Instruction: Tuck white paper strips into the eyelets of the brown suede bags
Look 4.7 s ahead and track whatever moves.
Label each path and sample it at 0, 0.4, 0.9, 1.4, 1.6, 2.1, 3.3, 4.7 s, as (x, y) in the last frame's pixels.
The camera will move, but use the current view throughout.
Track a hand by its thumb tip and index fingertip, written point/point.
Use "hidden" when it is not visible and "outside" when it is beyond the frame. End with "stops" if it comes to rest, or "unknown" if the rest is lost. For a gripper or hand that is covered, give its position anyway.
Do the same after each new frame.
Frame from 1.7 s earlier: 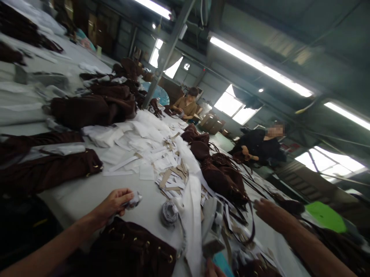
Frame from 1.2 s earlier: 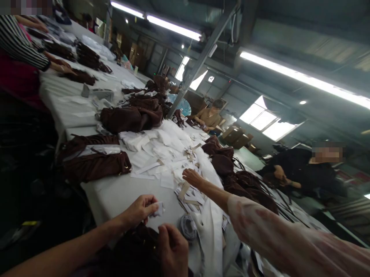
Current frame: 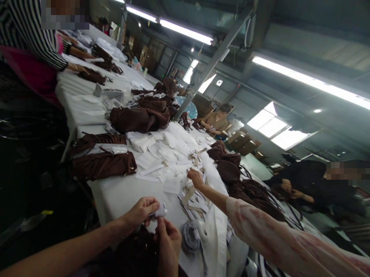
brown suede drawstring bag: (136, 255) (136, 255) (136, 255) (136, 255) (136, 255) (136, 255) (138, 267) outside
coiled strap wrapped in plastic: (160, 212) (161, 212) (158, 211) (159, 215) (156, 209) (160, 220) (174, 197) (175, 212)
left hand: (162, 202)/(160, 210) (164, 205)/(164, 212) (161, 205)/(162, 210) (161, 207)/(161, 212) (159, 201)/(159, 205) (162, 213)/(163, 197) (172, 191)/(169, 197) (165, 247)/(160, 255)
right hand: (159, 216)/(155, 219) (162, 215)/(158, 220) (159, 214)/(155, 216) (161, 216)/(160, 221) (164, 215)/(169, 209) (164, 216)/(172, 203) (168, 266)/(164, 262) (176, 234)/(171, 240)

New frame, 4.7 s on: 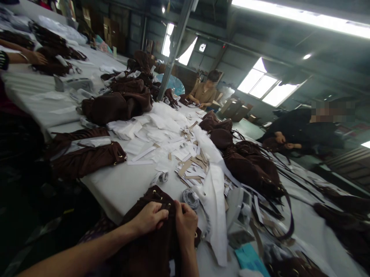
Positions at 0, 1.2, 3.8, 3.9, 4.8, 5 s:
brown suede drawstring bag: (153, 242) (159, 239) hidden (155, 216) (152, 222) (153, 219)
white paper sheet: hidden hidden (175, 161) (173, 174) (155, 248) (161, 240)
left hand: (167, 213)/(164, 221) (162, 227)/(164, 232) (176, 162)/(175, 160) (173, 167)/(174, 168) (155, 238)/(159, 245) (159, 230)/(166, 232)
right hand: (177, 201)/(174, 207) (164, 216)/(162, 229) unknown

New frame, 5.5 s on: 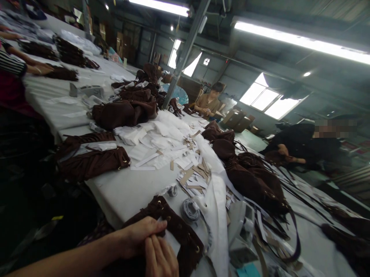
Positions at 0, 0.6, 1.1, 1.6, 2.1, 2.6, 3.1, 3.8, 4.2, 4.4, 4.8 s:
brown suede drawstring bag: (159, 235) (157, 235) (155, 237) (155, 244) (154, 251) (154, 248) (154, 242) (154, 243) (153, 239) (155, 241) (157, 243)
white paper sheet: (171, 245) (161, 257) (163, 262) (150, 218) (158, 221) (154, 216) (157, 199) (137, 199) (132, 215) (129, 227) (128, 228)
left hand: (168, 223)/(163, 236) (169, 231)/(166, 240) (172, 236)/(164, 243) (163, 198)/(160, 205) (171, 204)/(166, 208) (166, 200)/(160, 202) (180, 191)/(176, 196) (167, 201)/(165, 210) (157, 214)/(166, 211) (154, 221)/(159, 221) (152, 223)/(160, 225)
right hand: (155, 248)/(147, 237) (167, 206)/(164, 219) (163, 206)/(165, 218) unknown

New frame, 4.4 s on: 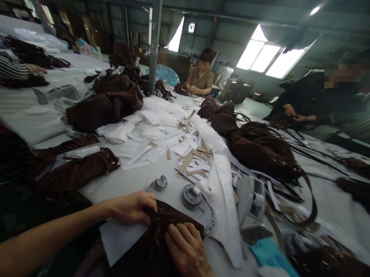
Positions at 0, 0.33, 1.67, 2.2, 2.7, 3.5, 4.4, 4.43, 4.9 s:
brown suede drawstring bag: (153, 245) (155, 248) (156, 257) (156, 245) (162, 257) (162, 272) (160, 270) (160, 271) (158, 275)
left hand: (149, 223)/(156, 221) (147, 226)/(157, 226) (153, 242)/(152, 243) (155, 229)/(151, 232) (157, 240)/(160, 257) (177, 245)/(190, 249) (192, 245)/(189, 243) (192, 243)/(189, 241) (189, 233)/(193, 234)
right hand: (171, 239)/(164, 237) (177, 253)/(165, 242) (168, 248)/(163, 251) (187, 222)/(186, 229) (198, 246)/(193, 258) (202, 255)/(195, 248) (198, 253)/(196, 241) (198, 253)/(196, 240) (197, 248)/(198, 239)

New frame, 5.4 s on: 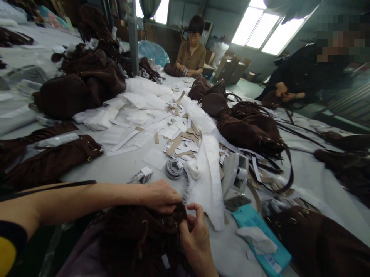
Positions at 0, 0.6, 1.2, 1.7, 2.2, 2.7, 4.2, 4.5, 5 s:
brown suede drawstring bag: (143, 240) (143, 238) (141, 236) (142, 230) (133, 225) (135, 227) (122, 216) (124, 216) (119, 220)
coiled strap wrapped in plastic: (144, 175) (144, 175) (144, 175) (144, 175) (144, 175) (144, 175) (144, 175) (129, 178) (121, 189)
left hand: (173, 206)/(172, 204) (160, 197)/(162, 201) (161, 195)/(159, 195) (156, 178)/(152, 184) (140, 184)/(142, 187) (140, 193)/(141, 191) (119, 160)/(114, 167) (113, 183)/(114, 188) (106, 196)/(106, 196)
right hand: (183, 219)/(186, 208) (184, 219)/(186, 205) (187, 212)/(182, 196) (185, 211)/(180, 198) (162, 188)/(158, 187) (154, 186)/(155, 190) (137, 180)/(135, 186) (102, 213)/(100, 222) (102, 220)/(94, 218)

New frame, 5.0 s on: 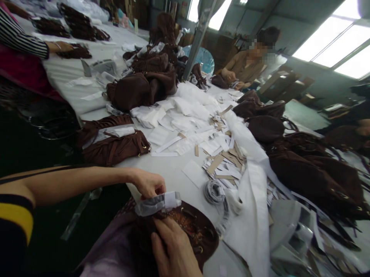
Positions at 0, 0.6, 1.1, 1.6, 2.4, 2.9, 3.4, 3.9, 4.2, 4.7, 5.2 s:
brown suede drawstring bag: (168, 242) (171, 247) (173, 249) (178, 250) (180, 271) (190, 255) (190, 250) (187, 246) (182, 257) (175, 255) (175, 250)
coiled strap wrapped in plastic: (165, 202) (168, 205) (171, 210) (182, 210) (188, 175) stops
left hand: (156, 208)/(155, 207) (165, 205)/(155, 206) (176, 207)/(168, 213) (178, 199)/(170, 202) (161, 253)/(173, 237) (185, 202)/(175, 198) (198, 211)/(186, 208) (196, 246)/(187, 256) (200, 211)/(199, 211) (204, 210)/(190, 210) (202, 202)/(190, 207)
right hand: (153, 236)/(144, 228) (148, 208)/(148, 201) (155, 211)/(158, 197) (165, 219)/(161, 228) (200, 269)/(199, 253) (228, 246)/(233, 252) (214, 244)/(202, 240) (200, 225)/(188, 243) (193, 236)/(192, 240) (189, 225)/(186, 230) (190, 233)/(192, 241)

